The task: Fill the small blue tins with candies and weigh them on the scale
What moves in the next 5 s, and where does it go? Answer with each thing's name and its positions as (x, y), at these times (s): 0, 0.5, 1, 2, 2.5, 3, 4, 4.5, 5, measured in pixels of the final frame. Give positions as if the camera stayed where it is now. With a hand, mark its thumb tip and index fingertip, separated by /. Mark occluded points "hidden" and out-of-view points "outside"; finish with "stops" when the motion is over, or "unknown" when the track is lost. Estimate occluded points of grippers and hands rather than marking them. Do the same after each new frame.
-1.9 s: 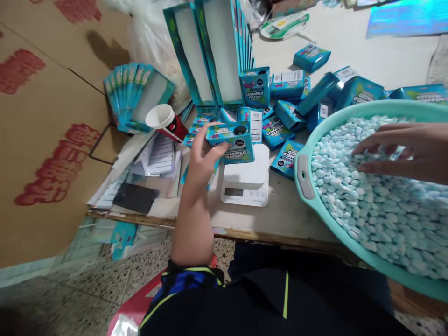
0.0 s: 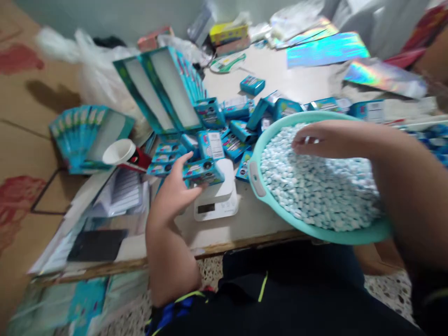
small blue candy tin: (203, 173) (293, 113) (288, 109) (214, 165) (215, 164) (214, 162) (272, 138) (212, 162) (212, 168)
left hand: (209, 184)/(195, 156) (289, 134)/(314, 120) (277, 125)/(301, 109) (209, 173)/(196, 148) (178, 155)/(181, 152) (222, 172)/(205, 147) (266, 147)/(286, 136) (219, 172)/(205, 152) (191, 158)/(190, 147)
right hand: (295, 150)/(296, 153) (302, 95)/(298, 106) (302, 86)/(299, 102) (296, 151)/(294, 147) (305, 147)/(298, 146) (305, 145)/(298, 145) (303, 144)/(290, 141) (297, 153)/(294, 146) (305, 149)/(302, 147)

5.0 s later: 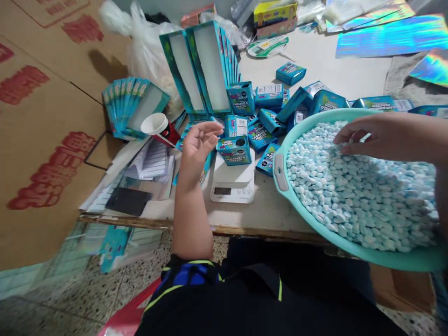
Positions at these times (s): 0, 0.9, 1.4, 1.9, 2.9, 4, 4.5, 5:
small blue candy tin: (234, 151) (234, 150) (279, 139) (281, 137) (245, 148) (227, 157) stops
left hand: (217, 137)/(216, 126) (239, 165)/(230, 130) (270, 152)/(288, 145) (273, 151)/(296, 146) (247, 160)/(241, 140) (181, 123)/(178, 129) (178, 124)/(177, 130) (232, 165)/(227, 142)
right hand: (337, 149)/(334, 147) (340, 142)/(334, 142) (339, 143)/(329, 141) (340, 143)/(323, 141) (333, 146)/(325, 145) (339, 147)/(330, 151) stops

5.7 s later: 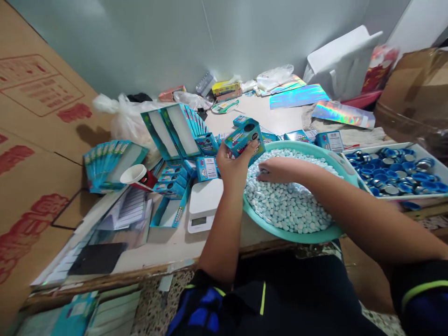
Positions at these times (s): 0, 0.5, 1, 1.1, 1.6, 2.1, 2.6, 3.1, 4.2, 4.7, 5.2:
small blue candy tin: (245, 140) (253, 148) (268, 155) (268, 155) (267, 155) (271, 158) (269, 156) (269, 156) (248, 146) (201, 185) (201, 185)
handful of pale blue candies: hidden (275, 158) (288, 132) (286, 133) (285, 141) (283, 141) (280, 147) hidden hidden hidden hidden
left hand: (258, 140)/(243, 136) (264, 152)/(254, 147) (280, 166)/(273, 150) (280, 166)/(272, 150) (280, 166)/(273, 150) (281, 166)/(274, 149) (281, 163)/(270, 154) (279, 164)/(268, 157) (260, 151)/(248, 145) (205, 189)/(198, 176) (189, 178)/(185, 171)
right hand: (258, 178)/(264, 176) (264, 158)/(271, 165) (279, 109)/(271, 125) (280, 112)/(268, 124) (286, 112)/(275, 130) (285, 111)/(277, 129) (272, 129)/(270, 137) (269, 132)/(254, 130) (263, 147)/(260, 149) (264, 180)/(265, 176) (273, 173)/(272, 177)

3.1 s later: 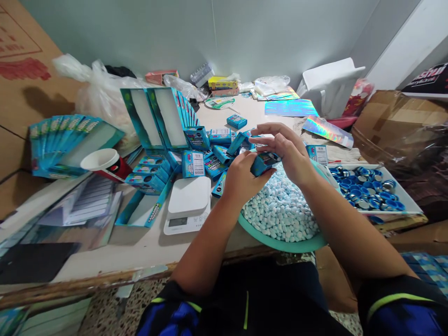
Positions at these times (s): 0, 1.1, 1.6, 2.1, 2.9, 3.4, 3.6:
small blue candy tin: (265, 161) (247, 148) (187, 183) (187, 183) (187, 183) (185, 183) (183, 178)
left hand: (274, 170)/(264, 161) (258, 155)/(246, 147) (191, 188)/(184, 173) (175, 173)/(171, 165) (153, 159)/(152, 160) (192, 186)/(188, 169) (187, 179)/(178, 166)
right hand: (274, 136)/(256, 132) (259, 151)/(254, 152) (255, 185)/(256, 180) (264, 179)/(263, 182) (263, 169)/(258, 169) stops

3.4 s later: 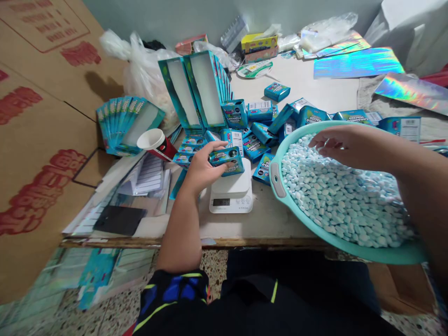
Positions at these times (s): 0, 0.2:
left hand: (234, 165)/(228, 145) (229, 157)/(219, 142)

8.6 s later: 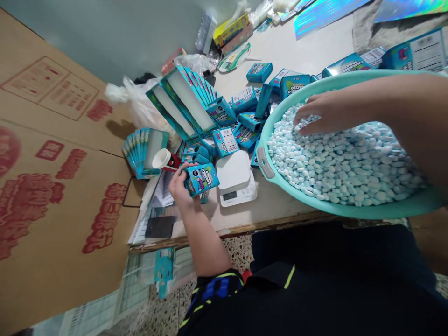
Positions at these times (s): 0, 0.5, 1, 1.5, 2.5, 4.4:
small blue candy tin: (202, 178) (211, 173) (213, 165) (217, 166) (213, 168) (286, 46)
left hand: (184, 171)/(190, 164) (194, 164)/(197, 161) (203, 163)/(201, 153) (191, 164)/(196, 155) (170, 176)/(179, 174) (306, 69)/(323, 57)
right hand: (298, 132)/(295, 125) (299, 131)/(300, 130) (290, 129)/(299, 132) (290, 143)/(294, 139) (307, 145)/(315, 141) (305, 61)/(297, 62)

